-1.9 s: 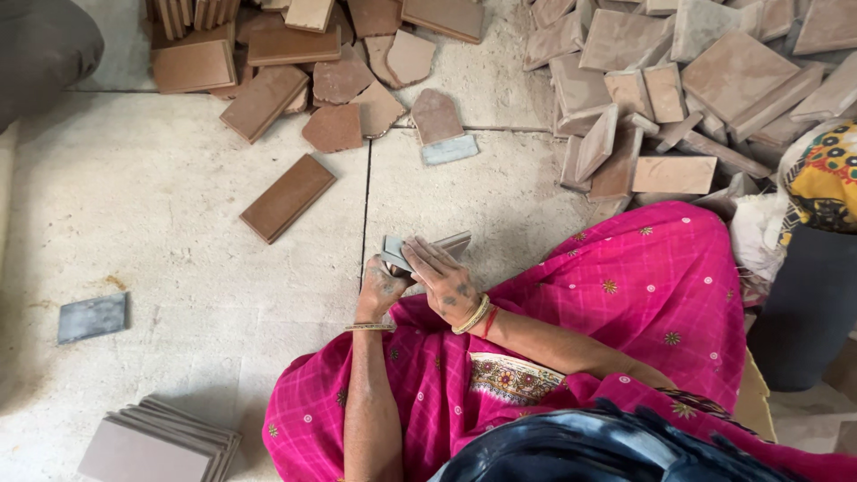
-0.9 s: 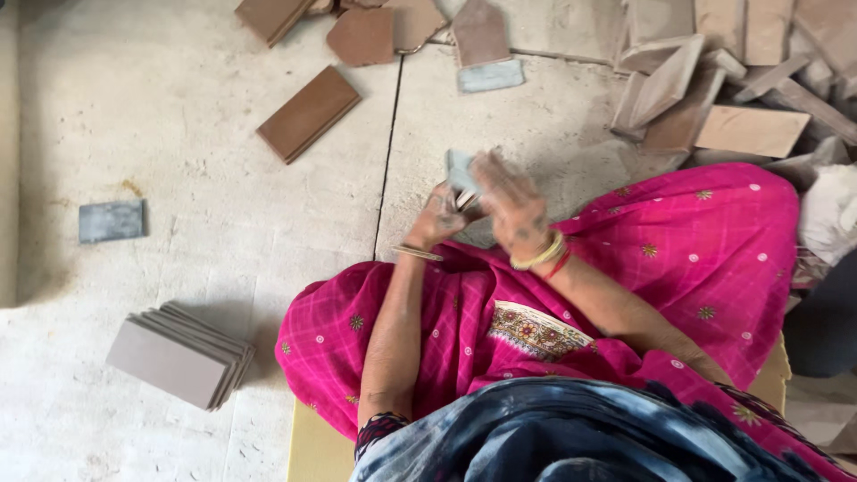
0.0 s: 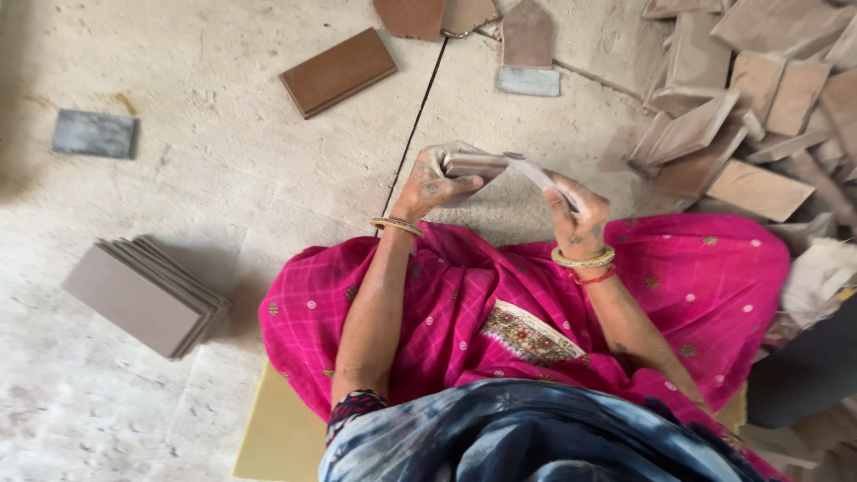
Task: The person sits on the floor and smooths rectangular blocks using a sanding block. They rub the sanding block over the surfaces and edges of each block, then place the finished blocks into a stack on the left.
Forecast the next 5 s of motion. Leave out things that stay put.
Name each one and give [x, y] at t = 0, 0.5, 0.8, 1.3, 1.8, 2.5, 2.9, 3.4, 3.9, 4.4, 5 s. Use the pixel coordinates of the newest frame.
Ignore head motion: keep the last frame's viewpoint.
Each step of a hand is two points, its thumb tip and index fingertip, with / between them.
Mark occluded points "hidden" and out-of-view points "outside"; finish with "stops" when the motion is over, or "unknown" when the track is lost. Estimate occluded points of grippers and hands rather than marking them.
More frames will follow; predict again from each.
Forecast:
small bunch of brown rectangular tiles: [473, 170] [479, 182] [483, 180] [490, 182] [487, 187] [487, 184] [481, 182] [485, 186] stops
grey sanding block: [538, 179] [535, 183] [530, 182] [511, 178] [507, 185] [522, 184] [551, 177] [523, 178] [506, 185] [494, 190] [516, 174]
left hand: [482, 184]/[483, 162] [495, 187]/[496, 164] [495, 190]/[500, 172] [505, 195]/[505, 178] [505, 203]/[508, 185] [494, 195]/[503, 183] [495, 179]/[492, 163] [504, 188]/[501, 167] [489, 197]/[505, 172] [494, 199]/[508, 175] [499, 190]/[503, 171]
right hand: [548, 189]/[550, 174] [543, 189]/[544, 176] [543, 186]/[540, 175] [528, 183]/[525, 175] [530, 186]/[524, 182] [542, 183]/[547, 185] [558, 185]/[560, 177] [549, 178]/[534, 171] [530, 183]/[519, 176] [518, 187]/[510, 182] [540, 168]/[533, 168]

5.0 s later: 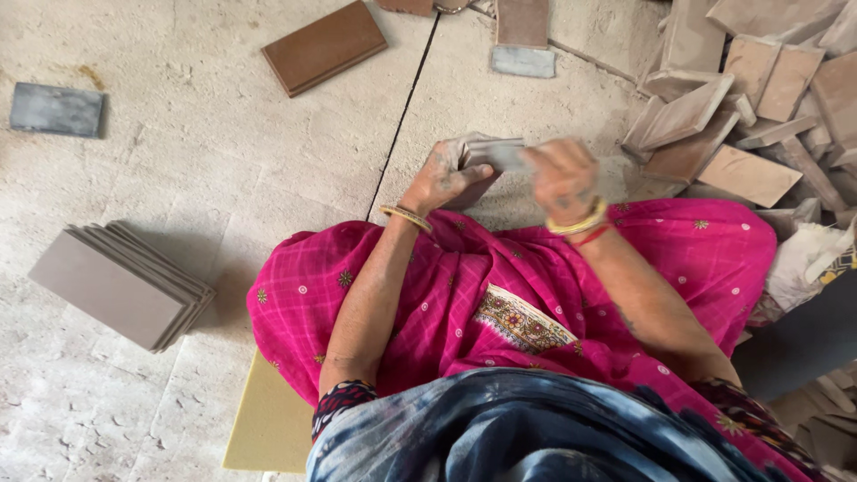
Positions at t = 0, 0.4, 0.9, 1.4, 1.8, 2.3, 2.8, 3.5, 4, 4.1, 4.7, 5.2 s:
small bunch of brown rectangular tiles: [479, 170] [477, 168] [479, 175] [484, 175] [480, 170] [469, 163] [454, 169] [453, 172] [439, 169] [450, 169] [435, 170] [457, 162]
grey sanding block: [509, 157] [532, 155] [480, 168] [488, 168] [544, 162] [520, 170] [480, 169] [472, 165] [439, 158] [462, 161] [415, 152] [512, 176]
left hand: [491, 173]/[495, 154] [489, 166]/[492, 147] [505, 178]/[509, 159] [475, 182]/[486, 139] [489, 168]/[492, 145] [453, 173]/[449, 142] [444, 179]/[435, 134] [448, 171]/[446, 150] [425, 179]/[439, 151] [442, 169]/[448, 152] [421, 176]/[436, 154] [434, 161]/[425, 113]
right hand: [533, 151]/[525, 151] [547, 160]/[541, 150] [495, 167]/[495, 161] [500, 170]/[500, 166] [559, 161]/[555, 161] [514, 175]/[522, 167] [495, 176]/[489, 166] [491, 169]/[486, 167] [455, 163]/[458, 165] [481, 161]/[481, 165] [434, 161]/[434, 160] [519, 184]/[523, 177]

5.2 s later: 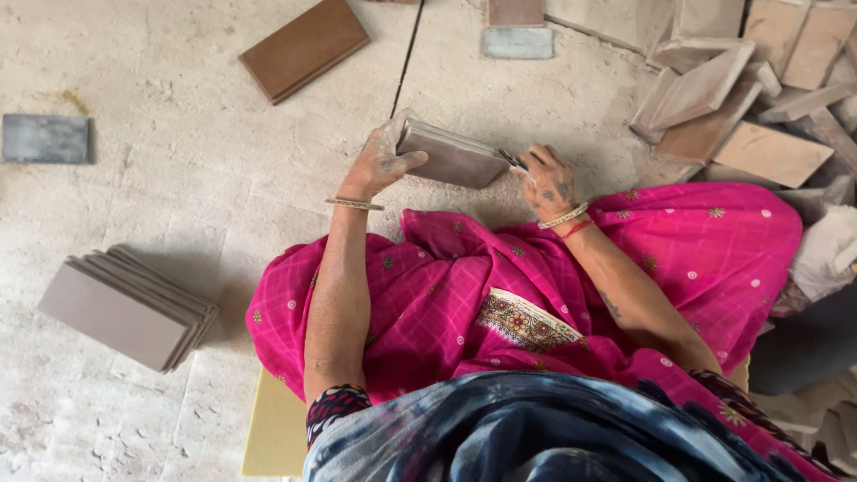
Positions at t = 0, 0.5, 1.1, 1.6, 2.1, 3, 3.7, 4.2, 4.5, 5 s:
small bunch of brown rectangular tiles: [453, 155] [455, 151] [454, 156] [447, 154] [456, 149] [460, 151] [427, 156] [438, 154] [438, 154] [465, 169]
grey sanding block: [514, 163] [487, 133] [458, 126] [440, 123] [545, 170] [491, 150] [420, 138] [514, 167] [478, 152] [400, 157]
left hand: [429, 156]/[415, 106] [436, 155]/[435, 109] [435, 155]/[443, 111] [431, 156]/[435, 129] [428, 153]/[420, 114] [440, 155]/[430, 101] [415, 156]/[425, 139] [413, 153]/[413, 130] [418, 155]/[415, 132] [413, 172]/[415, 160]
right hand: [522, 171]/[525, 163] [474, 139]/[491, 126] [454, 130]/[468, 125] [439, 127]/[455, 126] [538, 167]/[549, 157] [505, 150]/[508, 154] [443, 147]/[437, 131] [518, 178]/[520, 164] [490, 162]/[494, 143] [413, 162]/[410, 126]

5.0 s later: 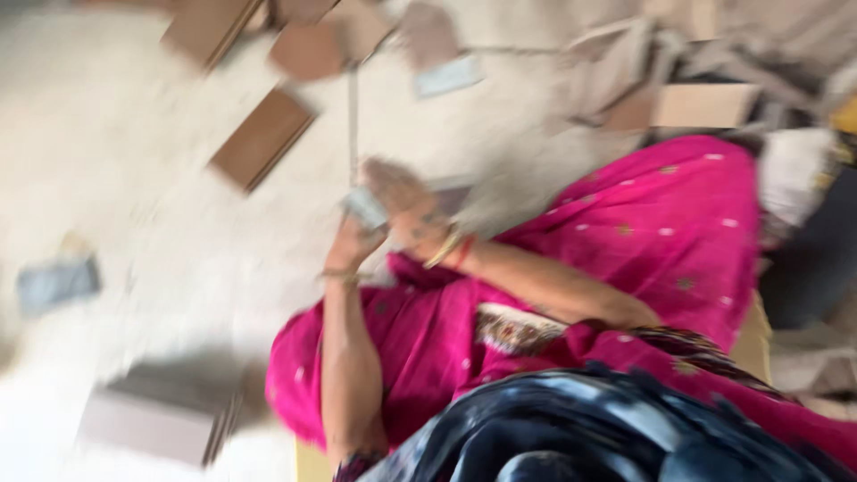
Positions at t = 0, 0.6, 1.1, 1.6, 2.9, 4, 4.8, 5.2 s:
small bunch of brown rectangular tiles: [435, 199] [403, 210] [414, 174] [425, 172] [440, 162] [437, 168] [431, 167] [430, 171]
grey sanding block: [367, 208] [467, 196] [488, 181] [469, 157] [463, 153] [446, 159] [461, 145] [431, 158]
left hand: [388, 217]/[386, 205] [379, 216]/[370, 201] [413, 185]/[392, 170] [419, 184]/[397, 146] [441, 173]/[417, 134] [438, 180]/[428, 138] [431, 171]/[415, 149] [443, 176]/[419, 132]
right hand: [381, 209]/[367, 178] [465, 201]/[464, 179] [485, 188]/[491, 183] [487, 160]/[473, 146] [480, 147]/[457, 140] [459, 155]/[451, 152] [482, 148]/[465, 139] [453, 157]/[440, 157]

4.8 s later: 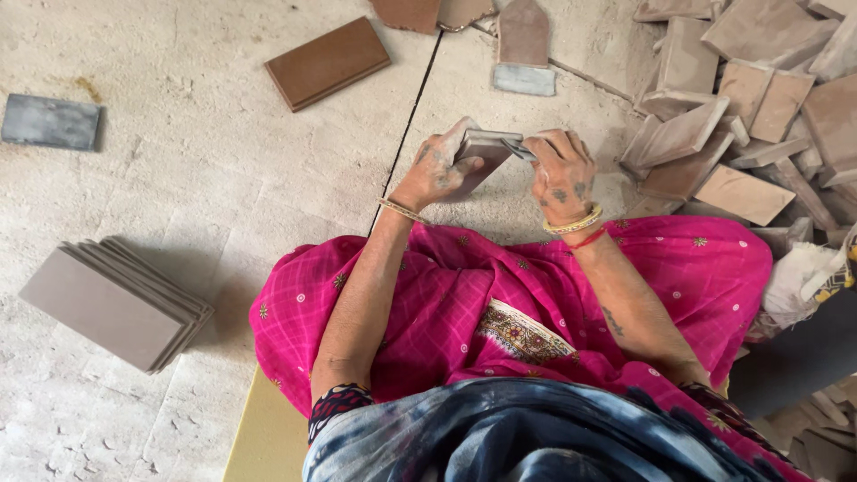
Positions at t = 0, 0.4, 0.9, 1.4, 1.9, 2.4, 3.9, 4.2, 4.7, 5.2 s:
small bunch of brown rectangular tiles: [482, 159] [481, 163] [480, 163] [470, 160] [478, 163] [481, 172] [463, 164] [457, 162] [473, 169] [467, 163]
grey sanding block: [522, 150] [492, 150] [492, 155] [558, 160] [537, 139] [504, 141] [562, 193] [539, 182] [490, 151] [566, 168]
left hand: [481, 164]/[474, 136] [490, 172]/[487, 122] [494, 173]/[489, 145] [473, 156]/[470, 135] [487, 166]/[489, 127] [489, 170]/[492, 141] [470, 160]/[466, 140] [464, 157]/[459, 137] [475, 175]/[485, 141] [477, 162]/[471, 139]
right hand: [539, 160]/[528, 145] [513, 158]/[502, 152] [514, 158]/[504, 157] [546, 164]/[560, 154] [521, 153]/[539, 138] [493, 144]/[513, 141] [551, 196]/[559, 185] [535, 183]/[537, 173] [502, 149]/[492, 132] [557, 164]/[563, 157]

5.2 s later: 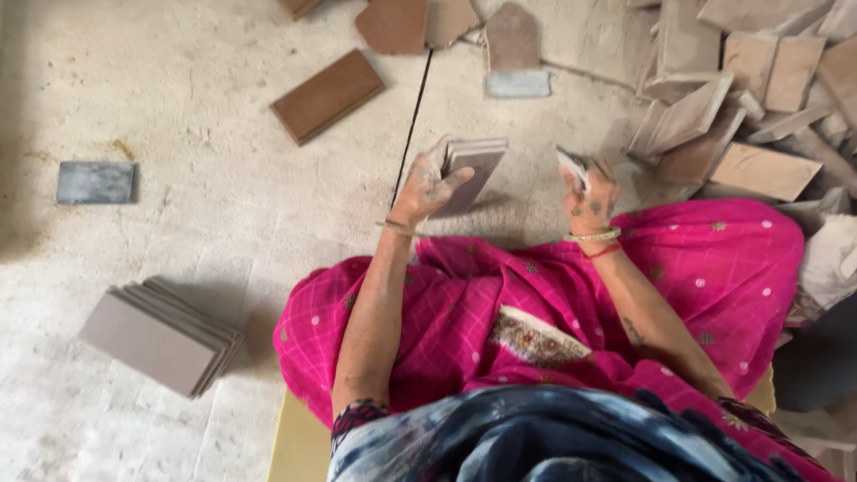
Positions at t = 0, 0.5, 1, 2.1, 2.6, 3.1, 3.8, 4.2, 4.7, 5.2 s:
small bunch of brown rectangular tiles: [467, 173] [469, 181] [460, 190] [481, 181] [469, 179] [463, 187] [459, 189] [448, 194] [437, 190] [453, 191]
grey sanding block: [572, 165] [491, 164] [475, 166] [460, 182] [456, 180] [511, 176] [498, 184] [452, 179] [438, 173] [482, 183]
left hand: [477, 170]/[469, 149] [476, 188]/[476, 181] [464, 197]/[472, 186] [460, 204]/[455, 195] [455, 203]/[452, 181] [453, 208]/[434, 174] [450, 201]/[442, 190] [445, 206]/[451, 182] [428, 198]/[439, 175] [441, 204]/[447, 181]
right hand: [562, 162]/[567, 154] [474, 173]/[469, 147] [473, 181]/[465, 149] [454, 196]/[455, 165] [468, 191]/[464, 163] [514, 181]/[512, 160] [498, 183]/[500, 178] [462, 179]/[472, 180] [445, 176]/[454, 184] [479, 179]/[488, 182]

